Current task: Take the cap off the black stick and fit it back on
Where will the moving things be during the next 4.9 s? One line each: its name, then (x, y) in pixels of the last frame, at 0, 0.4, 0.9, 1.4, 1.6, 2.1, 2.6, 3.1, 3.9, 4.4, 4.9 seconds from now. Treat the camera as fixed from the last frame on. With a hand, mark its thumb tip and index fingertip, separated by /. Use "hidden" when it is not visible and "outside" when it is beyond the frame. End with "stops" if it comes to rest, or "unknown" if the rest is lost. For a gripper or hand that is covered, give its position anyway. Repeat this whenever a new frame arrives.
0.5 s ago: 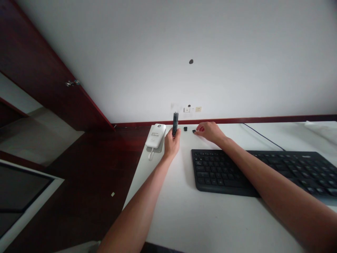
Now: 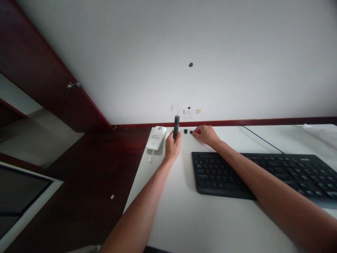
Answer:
black stick-shaped keycap puller: (176, 127) (176, 127) (177, 128) (177, 127) (177, 128) (177, 128) (179, 128) (208, 136) (228, 138) (224, 140) (221, 143)
left hand: (180, 132)/(179, 138) (181, 132)/(180, 138) (181, 132)/(180, 138) (181, 132)/(180, 138) (181, 132)/(180, 138) (181, 133)/(180, 138) (184, 133)/(182, 139) (205, 151)/(200, 148) (207, 155)/(205, 160) (201, 162)/(207, 161) (202, 160)/(204, 163)
right hand: (194, 133)/(194, 134) (194, 133)/(192, 133) (193, 133)/(191, 133) (193, 133)/(191, 133) (193, 133)/(191, 134) (193, 133)/(191, 133) (192, 133)/(189, 132) (206, 141)/(204, 140) (221, 142)/(220, 141) (218, 146)/(216, 144) (215, 150)/(212, 152)

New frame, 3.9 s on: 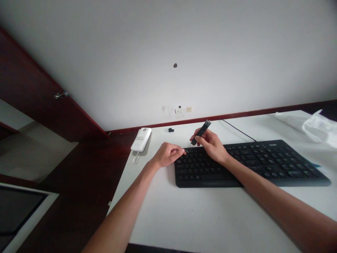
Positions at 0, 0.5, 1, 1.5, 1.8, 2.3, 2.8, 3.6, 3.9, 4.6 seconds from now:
black stick-shaped keycap puller: (201, 132) (198, 135) (196, 138) (189, 140) (190, 142) (195, 138) (199, 137) (198, 136) (187, 137) (167, 128)
left hand: (185, 150)/(185, 156) (180, 158)/(187, 156) (180, 156)/(184, 158) (183, 154)/(183, 153) (186, 159)/(185, 155) (188, 158)/(186, 155) (189, 159)/(186, 155) (191, 152)/(189, 137) (185, 145)/(185, 138) (171, 135)/(172, 136)
right hand: (195, 137)/(195, 135) (192, 141)/(192, 139) (190, 145)/(189, 147) (188, 149)/(185, 150) (187, 153)/(183, 151) (190, 149)/(189, 151) (191, 148)/(190, 150) (188, 146)/(186, 142) (183, 153)/(183, 147) (185, 158)/(183, 161)

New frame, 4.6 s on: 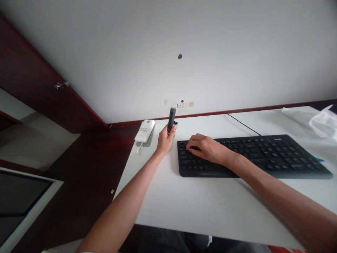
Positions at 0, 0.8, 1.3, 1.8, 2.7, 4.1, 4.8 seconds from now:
black stick-shaped keycap puller: (172, 119) (170, 119) (164, 117) (165, 118) (164, 119) (165, 118) hidden
small black keycap: hidden (200, 133) (190, 124) (183, 123) (181, 124) stops
left hand: (175, 127)/(176, 128) (175, 126)/(176, 128) (168, 123)/(171, 126) stops
right hand: (189, 149)/(187, 152) (200, 133)/(197, 134) (191, 125)/(187, 121) (184, 126)/(180, 121) (184, 125)/(184, 123) (181, 124)/(182, 125) (181, 126)/(180, 122)

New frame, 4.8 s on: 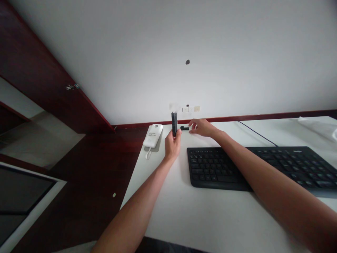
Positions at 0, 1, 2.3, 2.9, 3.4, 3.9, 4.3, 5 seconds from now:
black stick-shaped keycap puller: hidden (226, 130) (226, 133) (223, 136) (222, 135) (218, 136) (215, 137) (218, 139)
right hand: (190, 132)/(189, 127) (221, 132)/(218, 130) (220, 139)/(219, 134) (217, 142)/(216, 138) (215, 142)/(214, 140) (212, 144)/(211, 143) (210, 148)/(207, 147) (211, 151)/(209, 151)

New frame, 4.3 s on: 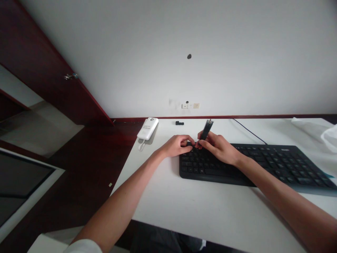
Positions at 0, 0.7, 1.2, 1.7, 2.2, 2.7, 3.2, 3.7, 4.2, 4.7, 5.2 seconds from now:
black stick-shaped keycap puller: (206, 131) (208, 134) (209, 132) (215, 133) (214, 133) (208, 136) (211, 132) (206, 133) (210, 132) (208, 134) (212, 132)
left hand: (190, 149)/(194, 147) (198, 151)/(196, 149) stops

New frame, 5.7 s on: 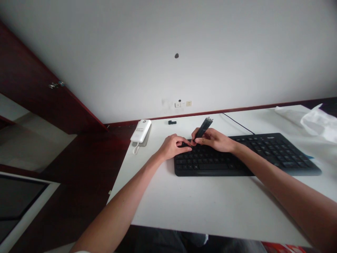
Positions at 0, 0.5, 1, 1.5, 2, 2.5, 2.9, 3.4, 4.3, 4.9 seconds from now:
black stick-shaped keycap puller: (203, 129) (205, 129) (204, 127) (196, 135) (206, 128) (191, 125) (177, 119) (160, 117) stops
small black keycap: hidden hidden hidden hidden hidden hidden hidden (198, 134) (196, 129) (179, 122)
left hand: (192, 149)/(191, 146) (192, 149)/(190, 146) (192, 148)/(190, 146) (192, 149)/(189, 147) (191, 145)/(190, 132) (185, 135)/(187, 127) (176, 129)/(177, 126) (165, 122)/(167, 125) (162, 122)/(166, 124) (162, 121)/(165, 123)
right hand: (196, 140)/(193, 142) (196, 140)/(194, 140) (196, 138)/(194, 140) (189, 143)/(188, 142) (193, 134)/(191, 133) (187, 144)/(184, 137) (193, 146)/(186, 148) (198, 132)/(196, 133) (197, 131)/(196, 130) (181, 124)/(180, 122)

